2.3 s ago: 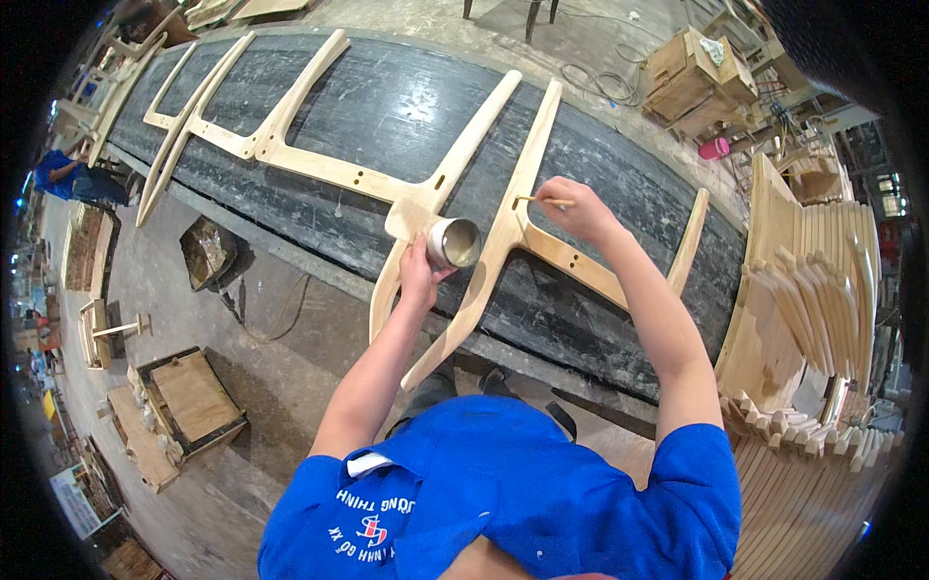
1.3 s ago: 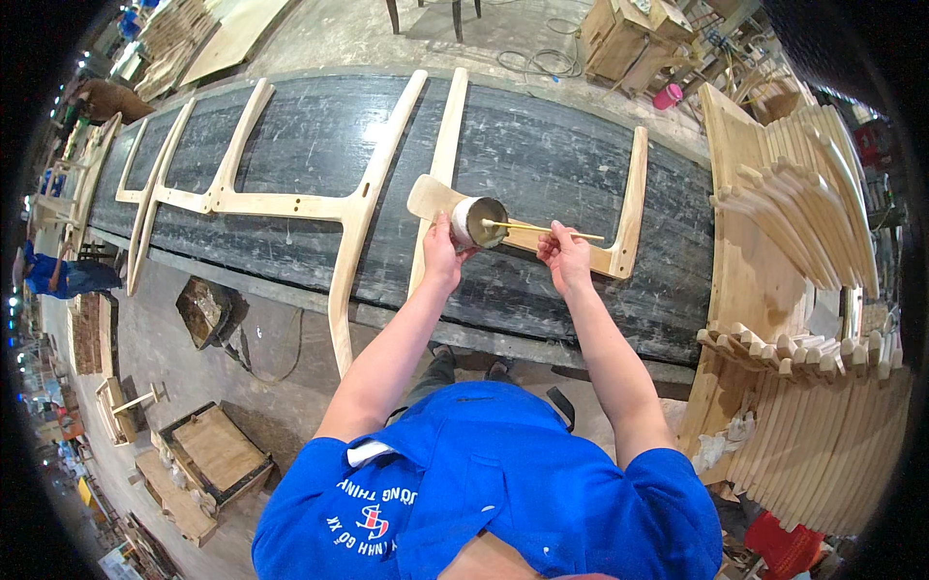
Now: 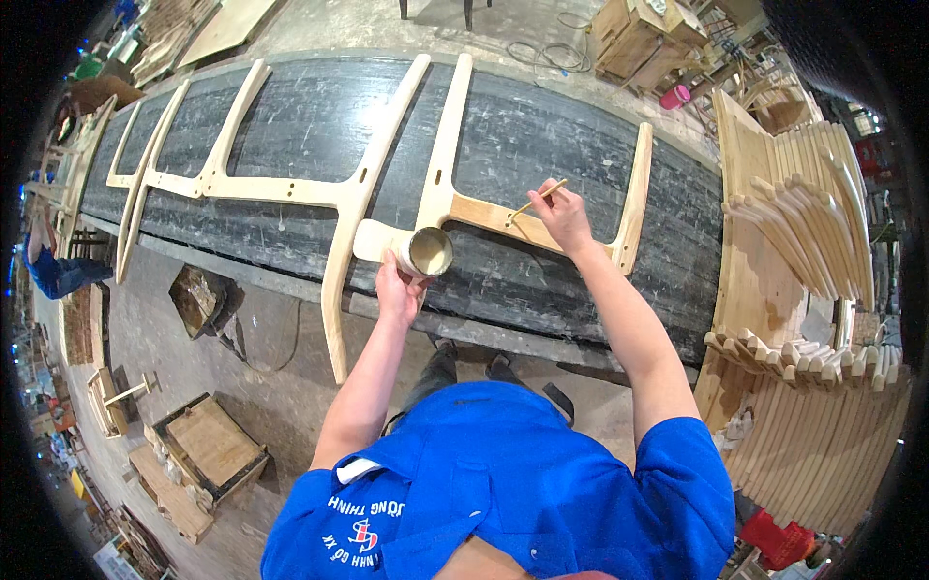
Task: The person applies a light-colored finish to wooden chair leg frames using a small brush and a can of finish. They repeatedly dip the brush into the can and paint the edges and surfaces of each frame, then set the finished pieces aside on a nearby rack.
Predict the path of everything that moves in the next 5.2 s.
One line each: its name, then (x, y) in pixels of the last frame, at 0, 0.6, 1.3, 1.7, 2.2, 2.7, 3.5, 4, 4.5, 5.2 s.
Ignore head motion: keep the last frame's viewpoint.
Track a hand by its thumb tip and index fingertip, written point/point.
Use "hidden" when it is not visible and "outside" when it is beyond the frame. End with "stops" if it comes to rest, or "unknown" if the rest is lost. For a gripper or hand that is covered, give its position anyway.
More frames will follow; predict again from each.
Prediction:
metal can with flat wooden piece: (422, 251) (433, 243) (583, 238) (605, 241) (578, 249) (531, 275) (525, 280) (528, 277) (535, 271) (489, 367)
thin wooden brush: (537, 199) (537, 218) (641, 254) (672, 268) (682, 261) (653, 257) (641, 245) (659, 259) (826, 259) hidden
left hand: (387, 251)/(405, 245) (398, 240)/(416, 236) (554, 216)/(562, 217) (582, 221)/(592, 222) (553, 234)/(561, 236) (501, 268)/(513, 263) (500, 275)/(509, 269) (499, 273)/(509, 267) (511, 267)/(520, 257) (461, 389)/(467, 364)
right hand: (530, 195)/(541, 198) (532, 217)/(534, 213) (654, 243)/(645, 252) (682, 268)/(679, 267) (683, 255)/(682, 261) (648, 254)/(654, 257) (641, 242)/(646, 242) (658, 260)/(656, 258) (844, 250)/(840, 242) (846, 167)/(834, 166)

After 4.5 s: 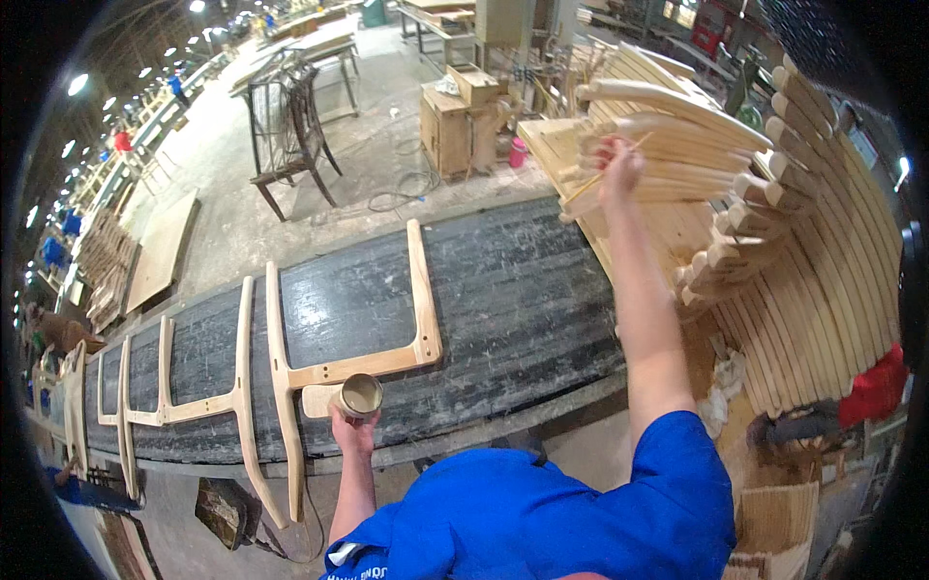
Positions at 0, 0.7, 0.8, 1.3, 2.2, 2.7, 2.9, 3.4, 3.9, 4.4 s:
metal can with flat wooden piece: (357, 396) (344, 480) (350, 475) (354, 451) (376, 471) (430, 443) (445, 432) (451, 421) (423, 411) (406, 392)
thin wooden brush: (607, 168) hidden hidden hidden (687, 414) (674, 383) (669, 372) (657, 346) (486, 376) (452, 362)
light wooden chair leg frame: hidden hidden hidden (628, 162) (538, 255) (532, 300) (530, 301) (533, 332) stops
left hand: (330, 402)/(344, 391) (323, 500)/(331, 482) (326, 495)/(333, 479) (330, 464)/(341, 446) (347, 482)/(362, 468) (399, 452)/(415, 438) (412, 441)/(428, 427) (420, 432)/(433, 419) (393, 410)/(403, 402) (372, 391)/(385, 385)
right hand: (616, 136)/(605, 136) (600, 63)/(596, 77) (606, 62)/(601, 74) (667, 105)/(656, 103) (674, 430)/(654, 402) (679, 440)/(666, 423) (675, 422)/(669, 414) (653, 346)/(651, 348) (483, 373)/(487, 374) (445, 356)/(448, 364)

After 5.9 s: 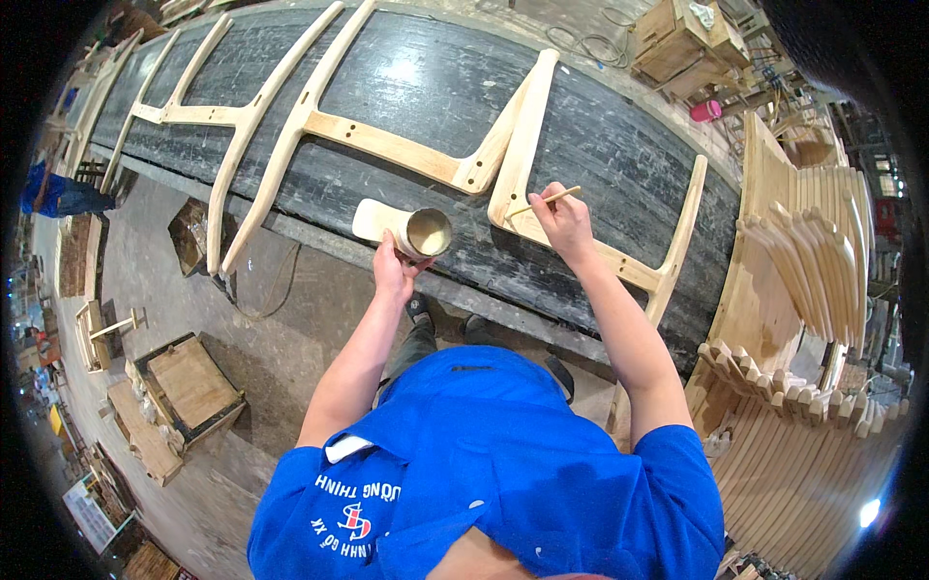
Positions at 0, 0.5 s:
thin wooden brush: (543, 202) (555, 186)
right hand: (533, 197)/(544, 203) (547, 180)/(558, 189)

